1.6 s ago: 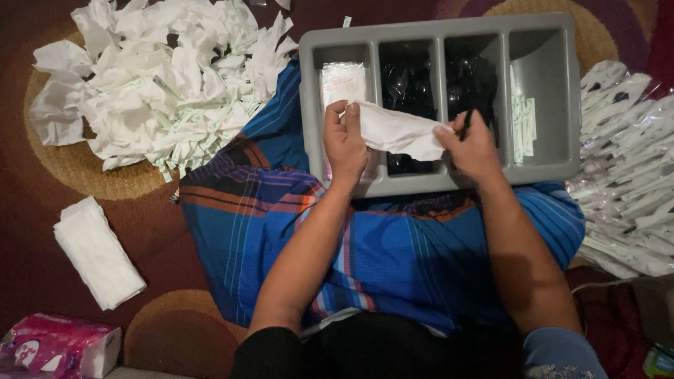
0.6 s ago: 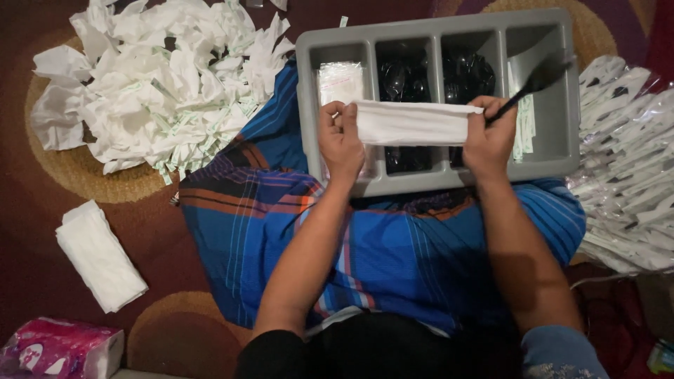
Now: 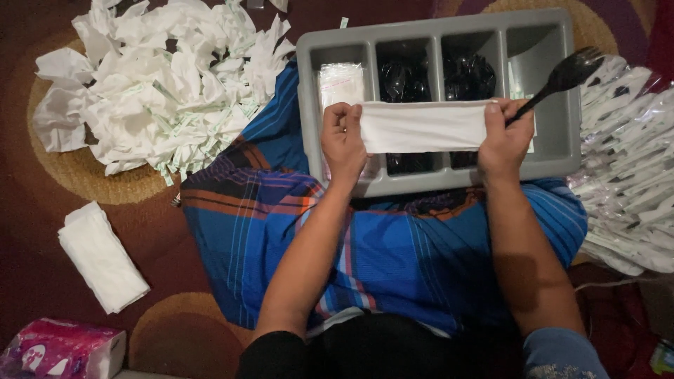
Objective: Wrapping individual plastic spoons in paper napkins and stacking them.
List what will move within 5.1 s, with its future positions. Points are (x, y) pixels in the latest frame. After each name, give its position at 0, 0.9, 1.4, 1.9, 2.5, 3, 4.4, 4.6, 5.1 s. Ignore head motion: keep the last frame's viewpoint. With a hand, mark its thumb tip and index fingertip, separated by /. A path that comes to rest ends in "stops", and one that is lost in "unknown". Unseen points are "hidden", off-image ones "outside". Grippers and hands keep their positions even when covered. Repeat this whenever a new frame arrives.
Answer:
white paper napkin: (423, 126) (460, 150) (420, 150) (371, 110) (381, 114) (389, 123) (390, 123) (388, 128) (395, 144)
black plastic spork: (543, 93) (574, 109) (521, 92) (412, 144) (395, 140) (398, 146) (399, 150) (399, 150) (398, 158)
left hand: (351, 107)/(353, 112) (439, 165)/(434, 99) (416, 134)/(418, 126) (352, 102)/(361, 101) (387, 117)/(378, 108) (391, 119)/(380, 108) (394, 123)/(382, 112) (392, 121)/(381, 116) (388, 116)/(389, 109)
right hand: (492, 105)/(505, 119) (495, 136)/(525, 144) (507, 92)/(498, 109) (409, 154)/(409, 148) (397, 163)/(398, 158) (415, 152)/(412, 130) (400, 162)/(408, 140) (401, 164)/(406, 138) (400, 168)/(402, 142)

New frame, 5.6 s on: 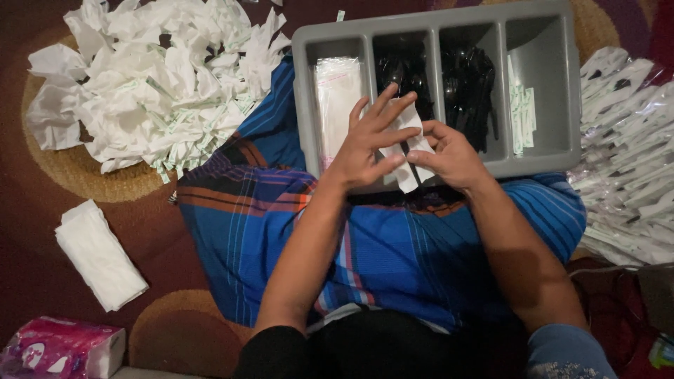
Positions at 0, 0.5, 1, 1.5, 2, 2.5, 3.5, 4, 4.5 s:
white paper napkin: (410, 144) (401, 141) (399, 142) (401, 147) (400, 150) (405, 142) (405, 147) (418, 128) (417, 124)
black plastic spork: (408, 153) (404, 150) (403, 150) (404, 156) (404, 154) (408, 145) (406, 150) (416, 135) (414, 135)
left hand: (406, 160)/(422, 133) (381, 117)/(380, 106) (384, 114)/(380, 108) (390, 128)/(387, 117) (392, 127)/(389, 118) (394, 125)/(390, 118) (405, 132)/(403, 114) (403, 135)/(399, 126) (415, 142)/(415, 134)
right hand: (408, 157)/(410, 131) (406, 160)/(409, 133) (406, 160)/(407, 134) (404, 167)/(413, 112) (404, 168)/(399, 132) (407, 157)/(405, 125) (402, 160)/(401, 122) (411, 145)/(420, 107) (412, 149)/(414, 110)

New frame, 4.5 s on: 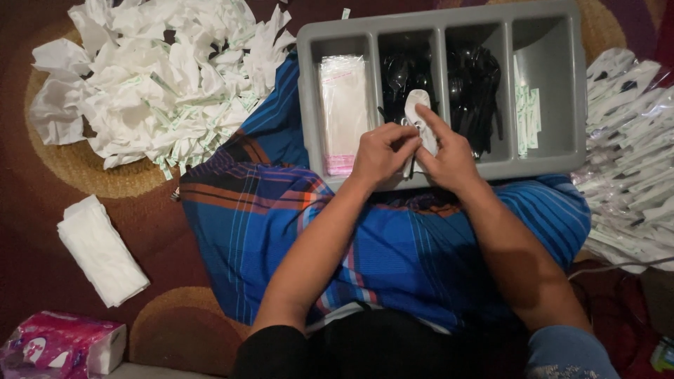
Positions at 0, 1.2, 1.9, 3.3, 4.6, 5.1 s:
white paper napkin: (420, 123) (441, 112) (445, 112) (452, 105) (443, 107) (449, 101)
black plastic spork: (417, 135) (439, 116) (441, 117) (449, 109) (440, 111) (446, 105)
left hand: (418, 142)/(418, 133) (431, 153)/(415, 124) (425, 151)/(419, 137) (431, 139)/(430, 137) (410, 138)/(416, 132) (420, 142)/(418, 139)
right hand: (414, 149)/(417, 109) (433, 125)/(451, 86) (434, 123)/(457, 85) (441, 113)/(469, 85) (433, 123)/(463, 87) (435, 121)/(467, 85)

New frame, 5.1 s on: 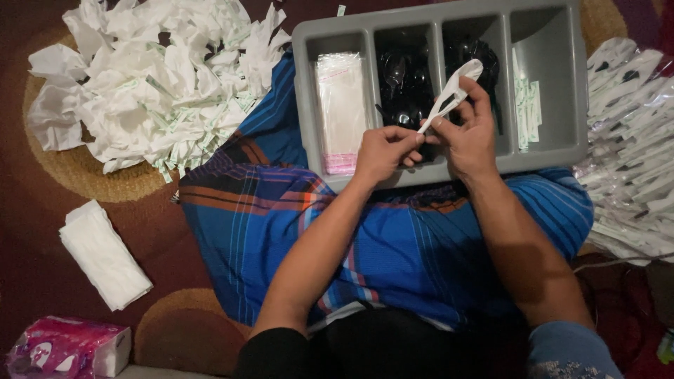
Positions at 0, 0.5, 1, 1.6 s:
white paper napkin: (449, 97) (479, 78) (660, 57) (649, 79)
black plastic spork: (445, 101) (474, 83) (652, 59) (642, 81)
left hand: (419, 139)/(418, 137) (418, 136)/(419, 140) (489, 93)/(490, 99) (504, 89)/(491, 92)
right hand: (435, 118)/(467, 80) (458, 117)/(505, 60) (626, 74)/outside (628, 89)/outside

